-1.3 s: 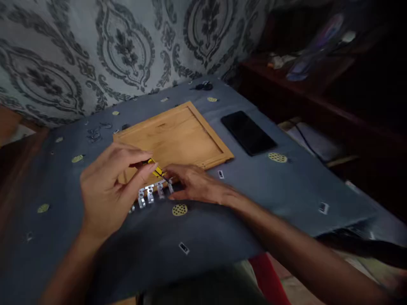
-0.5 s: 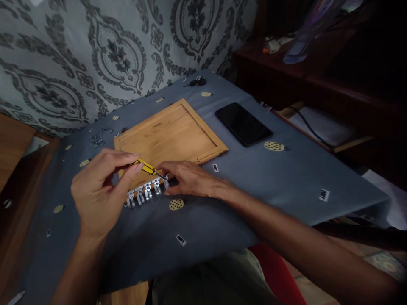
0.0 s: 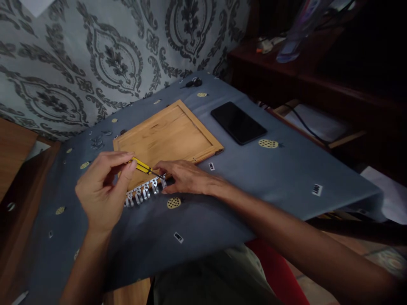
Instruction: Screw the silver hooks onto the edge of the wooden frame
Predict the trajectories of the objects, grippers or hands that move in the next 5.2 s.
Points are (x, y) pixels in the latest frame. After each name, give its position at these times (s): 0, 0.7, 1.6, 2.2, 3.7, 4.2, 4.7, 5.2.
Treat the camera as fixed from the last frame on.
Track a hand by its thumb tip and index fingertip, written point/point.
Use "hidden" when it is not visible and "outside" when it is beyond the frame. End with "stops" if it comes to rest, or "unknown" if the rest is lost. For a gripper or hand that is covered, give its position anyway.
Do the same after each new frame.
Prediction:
yellow and black screwdriver: (144, 168) (146, 166) (150, 167) (149, 166) (131, 162) stops
left hand: (134, 162)/(135, 156) (138, 159)/(139, 155) (142, 157)/(142, 156) (144, 158)/(146, 150) (131, 162)/(135, 164) (129, 163)/(135, 165) (132, 161)/(136, 164) (134, 162)/(135, 161)
right hand: (163, 191)/(154, 174) (163, 191)/(153, 173) (163, 190)/(154, 175) (163, 190)/(153, 174) (162, 194)/(166, 181) (161, 195)/(162, 178) (161, 194)/(164, 180) (161, 194)/(168, 181)

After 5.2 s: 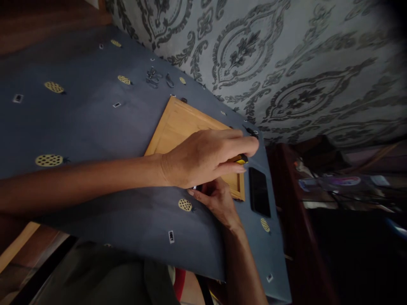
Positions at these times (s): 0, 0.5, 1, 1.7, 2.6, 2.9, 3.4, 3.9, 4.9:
left hand: (238, 162)/(244, 164) (238, 160)/(239, 164) (235, 159)/(239, 164) (240, 159)/(241, 167) (235, 160)/(239, 163) (232, 156)/(239, 165) (234, 157)/(241, 165) (236, 161)/(241, 164) (239, 152)/(246, 161)

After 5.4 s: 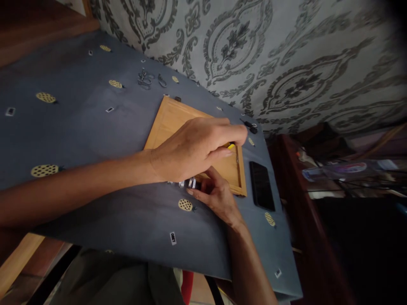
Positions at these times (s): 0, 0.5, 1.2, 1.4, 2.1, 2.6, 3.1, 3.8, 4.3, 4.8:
yellow and black screwdriver: (230, 147) (230, 148) (231, 150) (231, 150) hidden hidden (238, 155) (236, 153) (237, 155) (238, 150)
left hand: (226, 147)/(232, 153) (226, 145)/(231, 156) (228, 147)/(234, 158) (228, 148)/(233, 159) (226, 150)/(235, 155) (235, 162)/(251, 156) (238, 158)/(247, 156) (233, 154)/(244, 157) (233, 153)/(243, 157) (237, 152)/(248, 151)

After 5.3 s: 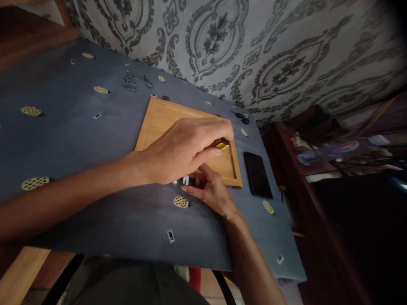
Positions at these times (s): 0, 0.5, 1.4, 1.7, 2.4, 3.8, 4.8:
yellow and black screwdriver: (220, 146) (219, 146) (217, 146) (214, 148) (215, 152) (214, 155) (217, 156)

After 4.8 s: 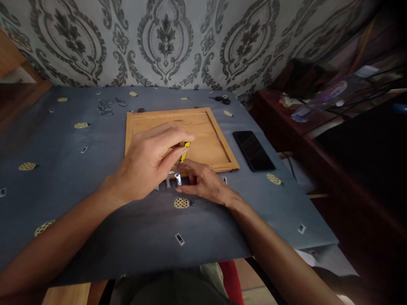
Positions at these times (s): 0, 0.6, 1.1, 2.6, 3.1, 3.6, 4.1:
left hand: (185, 146)/(196, 144) (182, 140)/(190, 137) (185, 144)/(191, 142) stops

